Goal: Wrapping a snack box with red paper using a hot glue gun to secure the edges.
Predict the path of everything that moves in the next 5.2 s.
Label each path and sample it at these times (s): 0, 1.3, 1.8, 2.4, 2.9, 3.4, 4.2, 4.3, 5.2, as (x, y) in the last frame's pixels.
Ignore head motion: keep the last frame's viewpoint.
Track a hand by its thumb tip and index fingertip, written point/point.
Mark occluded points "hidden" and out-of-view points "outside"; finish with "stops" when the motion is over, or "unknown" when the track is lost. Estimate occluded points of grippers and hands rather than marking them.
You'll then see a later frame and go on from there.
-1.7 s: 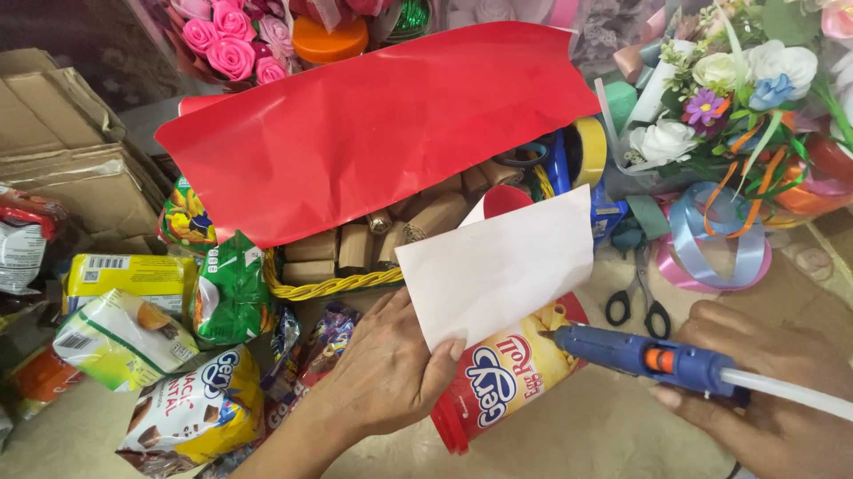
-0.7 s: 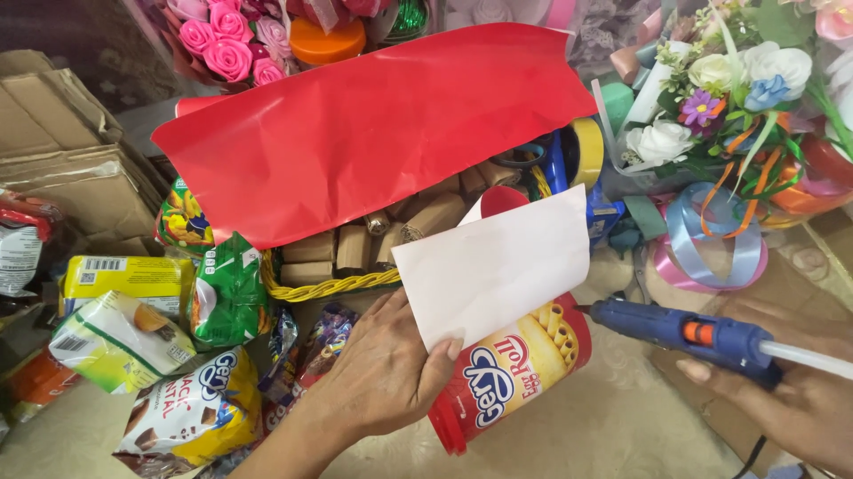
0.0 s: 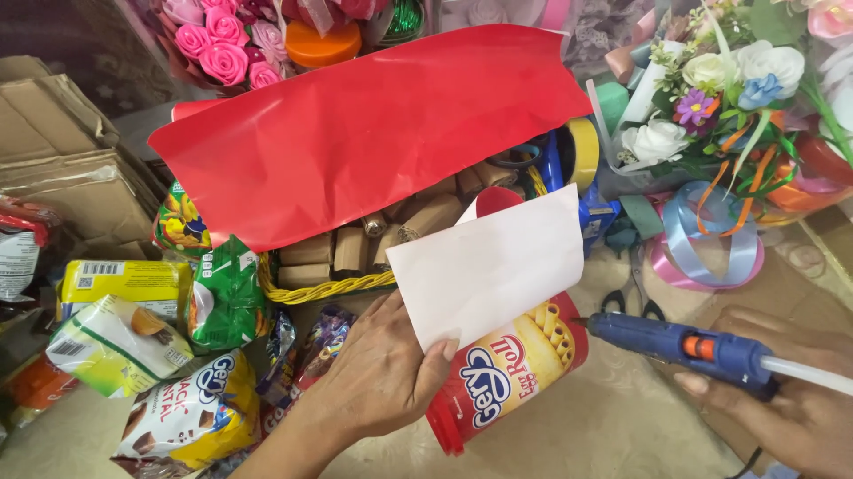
blue hot glue gun: (693, 347) (684, 361) (545, 396) (545, 412) (550, 414) (572, 386) (617, 384) (628, 365) (651, 375)
left hand: (449, 341)/(441, 317) (449, 341)/(442, 318) (449, 339)/(432, 329) (447, 338)/(430, 334) (445, 339)/(429, 336) (447, 340)/(434, 330) stops
right hand: (683, 374)/(698, 373) (667, 384)/(672, 374) (559, 415)/(558, 390) (575, 430)/(558, 390) (563, 435)/(552, 406) (574, 408)/(602, 398) (615, 404)/(651, 398) (627, 379)/(673, 390) (645, 394)/(653, 369)

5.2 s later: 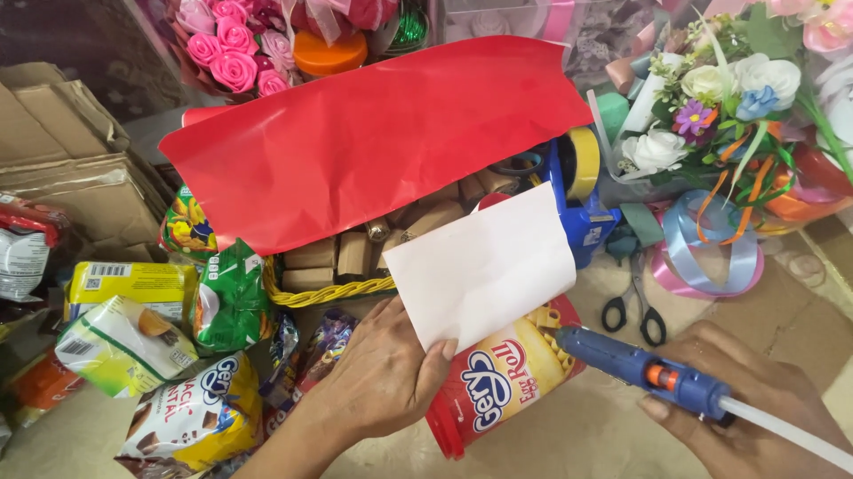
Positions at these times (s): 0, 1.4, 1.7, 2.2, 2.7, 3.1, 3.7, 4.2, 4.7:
blue hot glue gun: (650, 373) (703, 380) (795, 348) (764, 337) stops
red Gery egg roll canister: (504, 373) (508, 373) (509, 372) (511, 370) (508, 370) (492, 397) (494, 384) stops
red wrapping paper with white back: (482, 266) (478, 266) (479, 265) (481, 263) (489, 267) (517, 330) (537, 363) (532, 367) (525, 368)
left hand: (448, 342)/(440, 329) (447, 340)/(439, 332) (448, 341)/(441, 330) (451, 339)/(442, 327) (451, 342)/(446, 324) (465, 394)/(485, 308) (475, 427)/(483, 309) (472, 434)/(470, 295) (469, 442)/(459, 284)
right hand: (646, 398)/(654, 374) (690, 412)/(673, 371) (756, 376)/(787, 366) (775, 366)/(822, 345) (614, 233)/(570, 209) (644, 160)/(525, 249) (477, 294)/(453, 294) (479, 318)/(436, 281) (484, 331)/(455, 277)

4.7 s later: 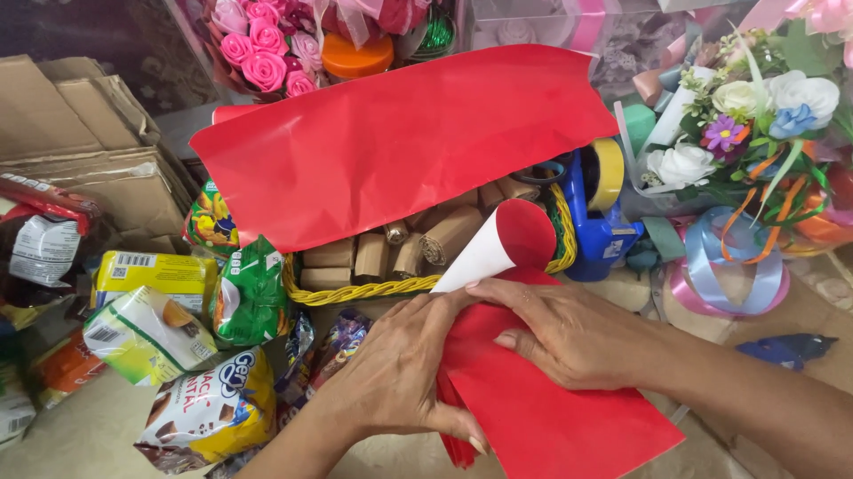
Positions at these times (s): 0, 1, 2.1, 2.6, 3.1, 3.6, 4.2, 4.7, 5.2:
red Gery egg roll canister: (509, 389) (509, 388) (515, 396) (517, 399) (511, 399) (514, 397) (506, 383) (498, 379) (498, 355)
red wrapping paper with white back: (544, 379) (537, 378) (528, 378) (529, 382) (529, 383) (531, 381) (526, 377) (531, 373) (526, 348)
left hand: (485, 451)/(479, 291) (480, 451)/(452, 267) (481, 385)/(475, 278) (486, 400)/(486, 280) (488, 391)/(486, 278) (497, 402)/(490, 279) outside/(491, 326) outside/(516, 372) (463, 452)/(485, 316)
right hand: (502, 339)/(475, 283) (488, 377)/(439, 351) (506, 476)/(456, 357) (534, 417)/(491, 331) (536, 406)/(493, 319) (564, 386)/(505, 315) (567, 360)/(525, 300) (642, 330)/(610, 273) (653, 326)/(621, 273)

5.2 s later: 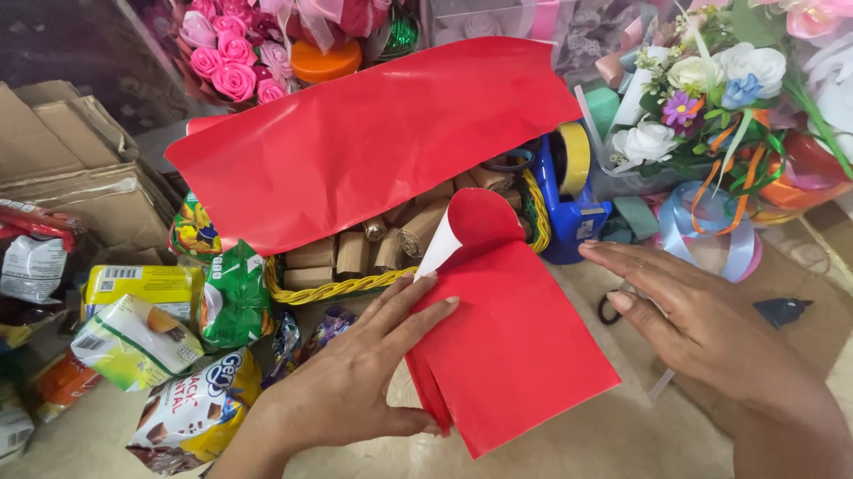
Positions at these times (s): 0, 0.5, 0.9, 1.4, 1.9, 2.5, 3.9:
red Gery egg roll canister: (480, 341) (480, 347) (478, 346) (481, 363) stops
red wrapping paper with white back: (507, 333) (508, 336) (507, 339) (510, 352) stops
black and teal scissors: (508, 161) (508, 161) (508, 161) (508, 161) hidden hidden (671, 160)
left hand: (442, 433)/(455, 301) (438, 436)/(460, 307) (439, 435)/(452, 295) (374, 345)/(386, 261) (388, 307)/(385, 278) (379, 297)/(370, 274) (369, 298)/(376, 283)
right hand: (617, 298)/(586, 250) (628, 310)/(596, 264) (616, 310)/(582, 264) (567, 241)/(538, 205) (504, 180)/(513, 182) (486, 165)/(492, 146) (685, 124)/(690, 138)

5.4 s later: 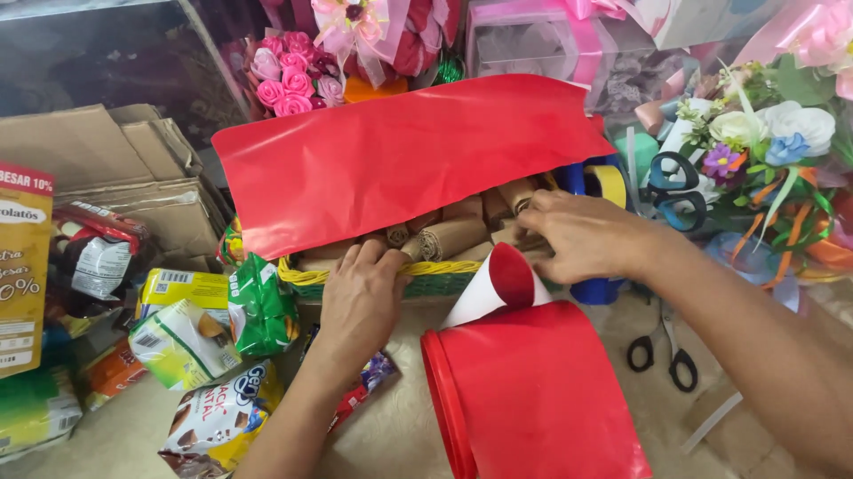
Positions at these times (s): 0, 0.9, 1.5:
left hand: (408, 280)/(404, 267) (303, 250)/(333, 258) (292, 271)/(312, 248)
right hand: (536, 267)/(526, 242) (498, 274)/(506, 271) (519, 313)/(517, 266)

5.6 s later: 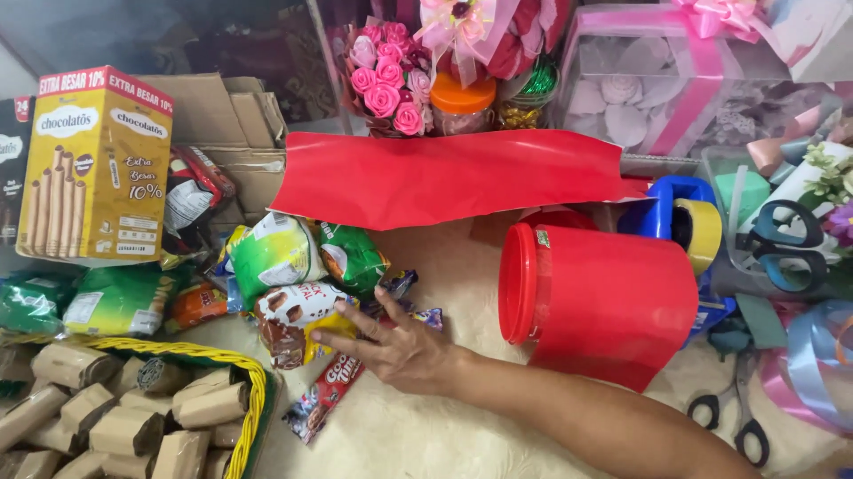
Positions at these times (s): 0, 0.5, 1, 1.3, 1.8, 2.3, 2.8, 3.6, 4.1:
red Gery egg roll canister: (593, 289) (593, 289) (593, 289) (588, 293) (590, 309) (581, 317) (571, 292) (565, 323) (557, 310)
red wrapping paper with white back: (613, 301) (613, 301) (613, 301) (599, 310) (595, 318) (586, 321) (580, 305) (572, 324) (568, 309)
white and yellow Gery snack bag: (304, 322) (313, 331) (322, 356) stops
right hand: (368, 351)/(352, 351) (374, 387)/(342, 378) (593, 236)/(591, 187) (605, 251)/(611, 215) (594, 293)/(595, 256) (576, 303)/(579, 263) (564, 250)/(559, 232) (539, 310)/(541, 263) (539, 270)/(537, 251)

